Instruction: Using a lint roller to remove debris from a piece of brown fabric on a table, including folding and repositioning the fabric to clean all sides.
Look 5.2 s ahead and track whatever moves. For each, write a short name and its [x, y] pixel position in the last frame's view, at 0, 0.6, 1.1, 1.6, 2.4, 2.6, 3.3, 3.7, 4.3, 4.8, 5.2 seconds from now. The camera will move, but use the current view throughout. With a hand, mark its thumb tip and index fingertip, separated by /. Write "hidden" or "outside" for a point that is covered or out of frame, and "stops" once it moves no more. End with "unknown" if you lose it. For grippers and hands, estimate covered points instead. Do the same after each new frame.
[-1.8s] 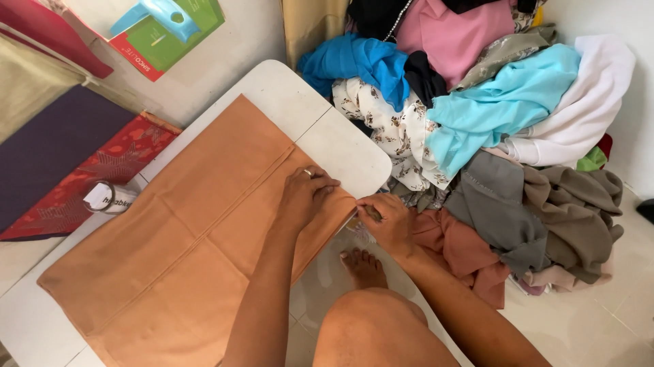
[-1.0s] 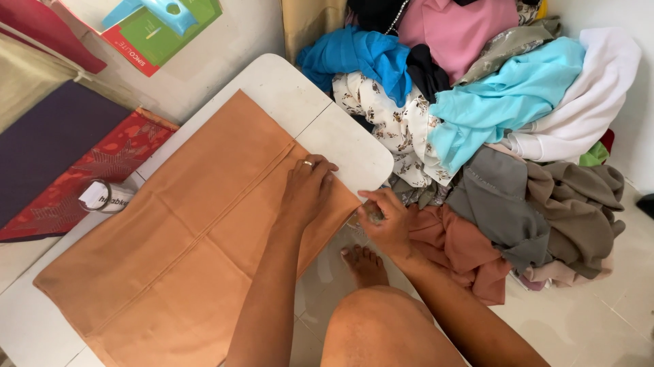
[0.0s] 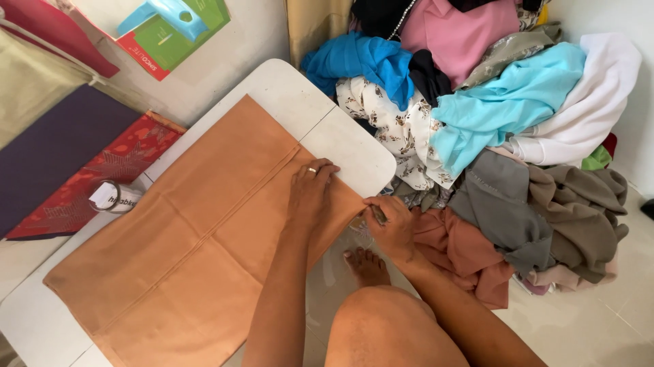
brown fabric: [204, 238] [201, 252] stops
blue lint roller: [160, 10] [160, 10] [160, 10] [144, 146] [146, 307] [110, 340] [199, 204] [214, 181] [212, 176] [207, 238] [210, 235]
left hand: [329, 179]/[338, 172] [309, 229]/[299, 188] [181, 323]/[169, 305] [158, 365]/[156, 348] outside/[72, 351] [78, 357]/[73, 341] [96, 317]/[89, 316] [108, 312]/[108, 314] [117, 315]/[118, 324] [115, 317]/[116, 304] [130, 316]/[141, 293]
right hand: [369, 205]/[364, 200] [342, 213]/[341, 171] [154, 72]/outside [165, 163]/[146, 132] [151, 306]/[138, 309] [115, 341]/[104, 341] [207, 209]/[190, 199] [228, 180]/[204, 173] [223, 175]/[202, 170] [211, 230]/[197, 229] [216, 230]/[201, 231]

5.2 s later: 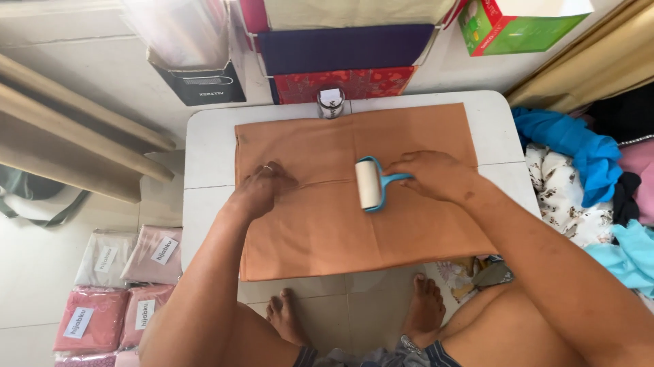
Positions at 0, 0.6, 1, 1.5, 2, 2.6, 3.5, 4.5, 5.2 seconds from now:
blue lint roller: [378, 182] [311, 172] [381, 177] [410, 168] [442, 175] [477, 173] [469, 196] [352, 220] [476, 234]
left hand: [273, 194]/[290, 183] [268, 183]/[278, 178] [270, 188]/[277, 179] [277, 193]/[276, 173] [279, 196]/[278, 174] [270, 214]/[271, 193] [272, 210]/[268, 189] [251, 197]/[245, 197] [274, 204]/[265, 194]
right hand: [401, 184]/[386, 175] [328, 177]/[319, 165] [398, 179]/[387, 172] [434, 171]/[417, 162] [473, 181]/[456, 171] [503, 180]/[491, 165] [498, 204]/[484, 191] [381, 228]/[362, 220] [505, 243]/[485, 233]

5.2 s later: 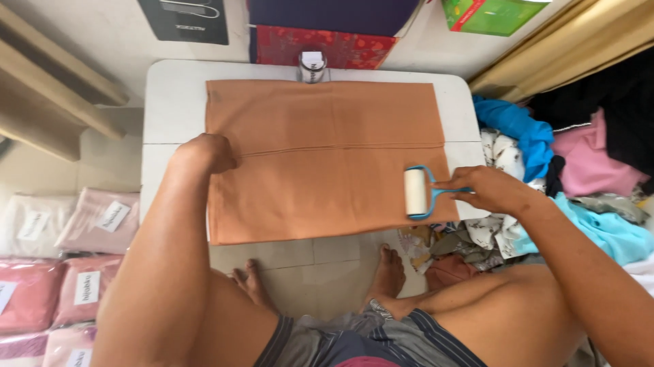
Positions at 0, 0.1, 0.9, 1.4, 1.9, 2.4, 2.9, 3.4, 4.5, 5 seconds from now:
blue lint roller: [426, 192] [387, 194] [309, 210] [463, 199] [406, 193] [451, 178] outside outside [501, 2] [501, 2]
left hand: [232, 167]/[221, 157] [232, 165]/[220, 156] [215, 168]/[228, 158] [219, 168]/[226, 156] [217, 174]/[222, 157] [220, 174]/[219, 163] unknown
right hand: [450, 198]/[434, 191] [411, 198]/[395, 191] [336, 218]/[318, 212] [491, 203]/[472, 195] [436, 202]/[420, 192] [486, 182]/[472, 169] outside outside [456, 227]/[448, 226] [464, 165]/[456, 161]

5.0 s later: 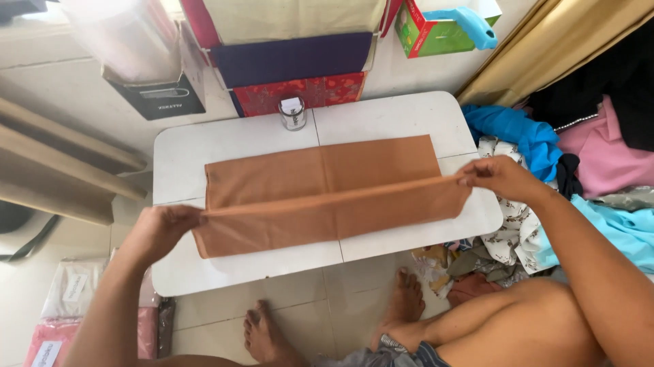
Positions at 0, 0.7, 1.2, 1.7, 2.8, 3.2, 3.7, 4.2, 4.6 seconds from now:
brown fabric: [329, 199] [324, 176] [320, 176] [319, 182] stops
blue lint roller: [464, 20] [464, 20] [464, 20] [464, 20] [361, 82] [316, 159] [345, 160] [421, 148] [444, 148]
left hand: [198, 224]/[203, 218] [205, 163]/[210, 168] [207, 160]/[207, 162] [272, 203]/[261, 170] [234, 199]/[235, 179] [241, 201]/[247, 167] [242, 217]/[250, 169] [240, 218]/[246, 171] [240, 219]/[245, 171]
right hand: [466, 185]/[459, 181] [429, 130]/[423, 129] [426, 136]/[423, 135] [384, 180]/[385, 143] [399, 98]/[395, 75] [341, 153]/[323, 147] [372, 156]/[354, 151] [439, 144]/[426, 138] [465, 144]/[447, 137]

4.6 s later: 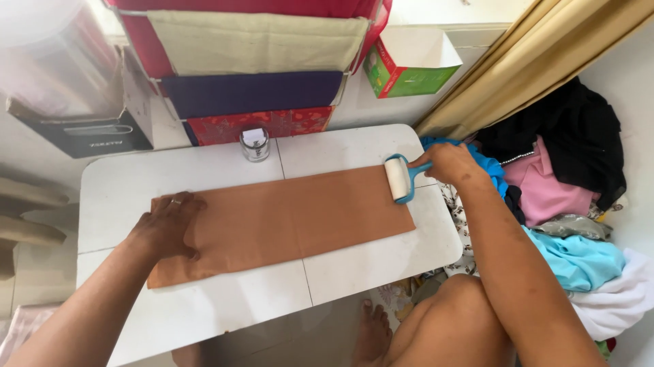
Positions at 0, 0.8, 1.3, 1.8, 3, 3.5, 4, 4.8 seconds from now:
blue lint roller: [406, 177] [395, 191] [409, 188] [313, 220] [351, 220] [389, 209] [250, 229] [269, 220]
left hand: [194, 260]/[199, 205] [195, 255]/[201, 201] [195, 251]/[201, 201] [195, 254]/[201, 202] [198, 252]/[204, 206] [201, 251]/[206, 206] [165, 218]/[181, 203] [176, 246]/[179, 208]
right hand: [426, 175]/[409, 168] [413, 195]/[399, 184] [429, 191]/[412, 180] [336, 218]/[324, 215] [377, 229]/[360, 219] [411, 218]/[403, 214] [249, 238]/[238, 237] [268, 245]/[250, 230]

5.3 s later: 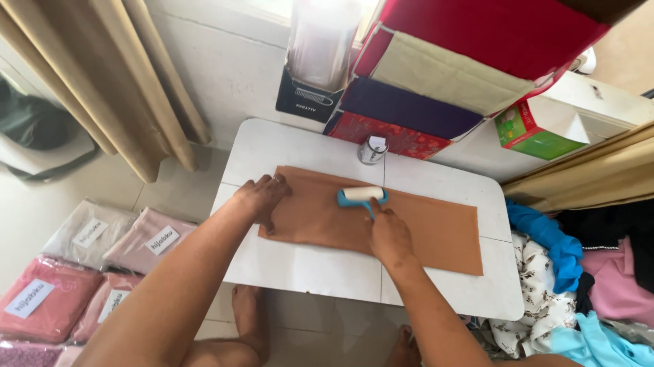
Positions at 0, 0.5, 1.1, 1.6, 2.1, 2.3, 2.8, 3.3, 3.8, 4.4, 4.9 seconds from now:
blue lint roller: [366, 200] [359, 187] [314, 187] [330, 190] [456, 216] [487, 222] [465, 221] [472, 258] [443, 260] [447, 265] [398, 234]
left hand: [268, 235]/[287, 191] [268, 239]/[289, 186] [262, 192]/[282, 160] [279, 195]/[291, 177] [286, 212]/[294, 182] [283, 212]/[293, 183] [279, 209]/[288, 184] [277, 209]/[290, 183] [277, 211]/[290, 184] [273, 215]/[289, 186] [271, 199]/[287, 187]
right hand: [369, 223]/[372, 205] [370, 206]/[368, 190] [338, 191]/[320, 183] [354, 199]/[339, 190] [480, 220]/[465, 213] [510, 227]/[495, 218] [485, 231]/[481, 229] [490, 265]/[487, 257] [458, 268]/[455, 259] [455, 281]/[454, 267] [409, 254]/[407, 237]

